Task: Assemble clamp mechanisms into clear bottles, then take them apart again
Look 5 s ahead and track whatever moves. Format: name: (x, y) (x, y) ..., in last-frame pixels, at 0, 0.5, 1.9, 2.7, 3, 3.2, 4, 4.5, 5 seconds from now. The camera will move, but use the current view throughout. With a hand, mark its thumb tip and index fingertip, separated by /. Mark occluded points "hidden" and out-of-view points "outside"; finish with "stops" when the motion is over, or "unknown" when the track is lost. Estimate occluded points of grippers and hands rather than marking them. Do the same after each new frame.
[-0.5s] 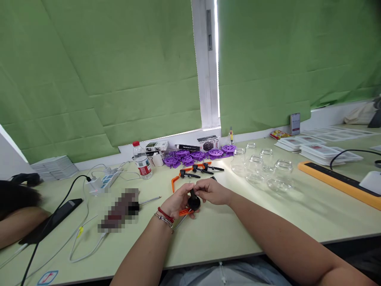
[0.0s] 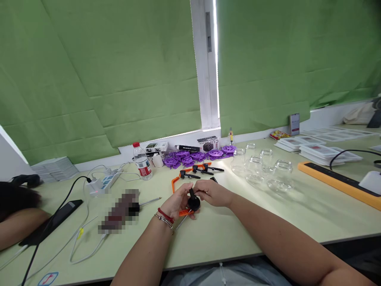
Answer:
black clamp assembly with orange lever: (193, 203) (192, 203) (194, 204) (194, 204) (194, 204) (194, 204) (194, 203) (192, 202) (183, 178)
left hand: (192, 183)/(200, 197) (191, 183)/(198, 195) (195, 185)/(200, 195) (193, 185)/(200, 195) (194, 186)/(200, 194) (193, 185)/(200, 194) (194, 185)/(200, 194) (190, 181)/(198, 194) (177, 178)/(183, 170)
right hand: (198, 194)/(195, 197) (199, 193)/(195, 196) (196, 199)/(197, 196) (197, 202)/(197, 196) (198, 204)/(198, 195) (198, 203)/(198, 194) (198, 200)/(198, 195) (196, 199)/(200, 197) (197, 175)/(188, 195)

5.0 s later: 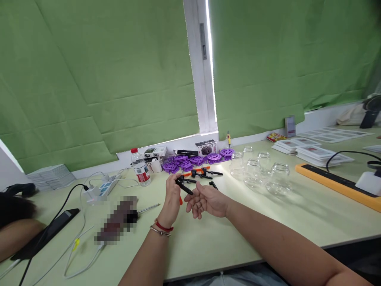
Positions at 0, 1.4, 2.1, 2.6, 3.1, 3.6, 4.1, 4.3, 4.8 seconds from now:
black clamp assembly with orange lever: (182, 184) (211, 172) stops
black housing with metal rod: (132, 216) (132, 216) (130, 219) (150, 212) (153, 216) (151, 204) (174, 191) stops
bent orange lever: (172, 188) (172, 188) (172, 188) (173, 188) (173, 187) (174, 186) (195, 178) stops
left hand: (175, 184)/(182, 175) (163, 186)/(159, 186) (156, 206)/(154, 202) (168, 201)/(171, 201) (164, 202)/(156, 204) (160, 207)/(158, 202) (182, 190)/(176, 191) (184, 188)/(177, 190) (184, 186)/(178, 188)
right hand: (195, 181)/(187, 201) (224, 178)/(218, 174) (225, 176)/(219, 168) (184, 193)/(175, 186) (174, 200)/(175, 199) (181, 188)/(178, 191) (202, 184)/(204, 180) (201, 184)/(202, 181) (201, 184)/(201, 183)

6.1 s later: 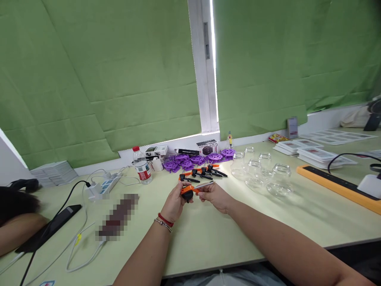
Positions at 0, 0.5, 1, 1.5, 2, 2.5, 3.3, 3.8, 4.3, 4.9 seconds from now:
black housing with metal rod: (188, 195) (171, 188) (170, 187) (190, 195) (195, 202) (197, 201) (190, 196) (187, 193) (183, 185) (183, 187)
bent orange lever: (190, 188) (174, 181) (172, 180) (194, 189) (199, 195) (201, 196) (191, 189) (188, 187) (183, 179) (183, 181)
short black plastic tube: (215, 187) (215, 187) (215, 187) (215, 187) (215, 187) (215, 187) (215, 187) (215, 183) (202, 194) (200, 193)
thin silvery pin: (188, 191) (188, 191) (188, 187) (187, 182) (192, 189) (192, 189) hidden hidden hidden hidden
left hand: (182, 181)/(191, 185) (167, 178)/(170, 182) (162, 177)/(171, 180) (183, 180)/(193, 187) (189, 184)/(199, 194) (192, 185)/(200, 195) (189, 189)/(191, 191) (186, 188)/(187, 191) (181, 181)/(183, 183) (181, 182)/(182, 179)
right hand: (197, 194)/(194, 190) (197, 196)/(191, 195) (185, 204)/(186, 205) (191, 175)/(190, 176) (194, 186)/(192, 186) (195, 190)/(193, 191) (205, 176)/(200, 173) (216, 185)/(218, 185) (202, 197)/(200, 196) (201, 196)/(199, 196)

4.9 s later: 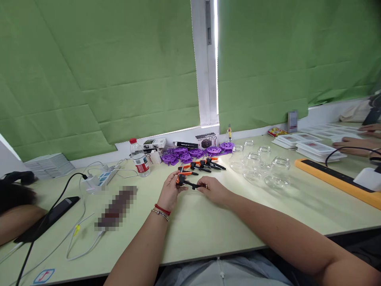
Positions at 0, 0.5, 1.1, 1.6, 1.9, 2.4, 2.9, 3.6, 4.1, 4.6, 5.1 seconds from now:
black housing with metal rod: (181, 180) (180, 178) (180, 180) (180, 180) (180, 181) (181, 185) (182, 188) (183, 188) (184, 187) (184, 181) (184, 180)
bent orange lever: (181, 174) (181, 174) (178, 179) (178, 181) (177, 183) (182, 203) (183, 206) (184, 208) (188, 206) (185, 197) hidden
left hand: (179, 175)/(180, 172) (177, 175)/(181, 173) (176, 173)/(182, 176) (187, 182)/(183, 175) (186, 183)/(184, 171) (188, 187)/(188, 185) (189, 189)/(188, 191) (189, 188)/(188, 190) (189, 191)/(188, 182) (191, 185)/(185, 177) (197, 187)/(187, 173)
right hand: (199, 188)/(198, 189) (199, 183)/(198, 184) (196, 186)/(196, 188) (196, 185)/(199, 191) (195, 186)/(199, 192) (196, 189)/(200, 194) (196, 189)/(199, 195) (195, 190)/(197, 197) (196, 187)/(199, 195) (200, 185)/(202, 186) (198, 183)/(200, 186)

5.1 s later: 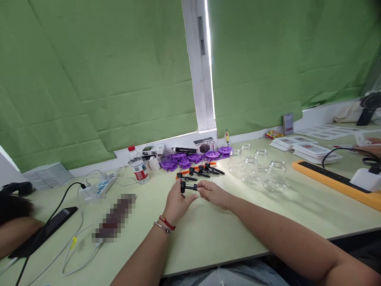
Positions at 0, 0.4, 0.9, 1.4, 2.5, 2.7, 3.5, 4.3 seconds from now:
black housing with metal rod: (183, 187) (185, 185) (191, 178) (187, 182) (191, 186) (190, 185) (189, 195) (189, 199)
short black plastic tube: (195, 188) (195, 189) (196, 182) (191, 182) (194, 186) (193, 185) (187, 187) (186, 188)
left hand: (196, 194)/(186, 179) (203, 201)/(187, 180) (204, 197)/(192, 172) (198, 194)/(186, 173) (201, 200)/(192, 179) (202, 200)/(193, 180) (187, 176)/(196, 191) (185, 175)/(196, 195)
right hand: (196, 190)/(199, 192) (195, 191)/(200, 194) (195, 186)/(201, 188) (188, 189)/(193, 188) (187, 193)/(192, 191) (187, 192)/(193, 193) (204, 186)/(202, 187) (203, 186)/(201, 187)

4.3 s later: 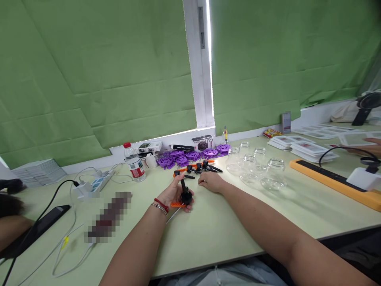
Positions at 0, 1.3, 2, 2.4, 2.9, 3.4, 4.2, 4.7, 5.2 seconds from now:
right hand: (201, 184)/(199, 186) (190, 187)/(189, 190) (189, 187)/(187, 190) (190, 186)/(188, 190) (189, 187)/(188, 190) (188, 188)/(188, 192) (190, 196)/(192, 189) stops

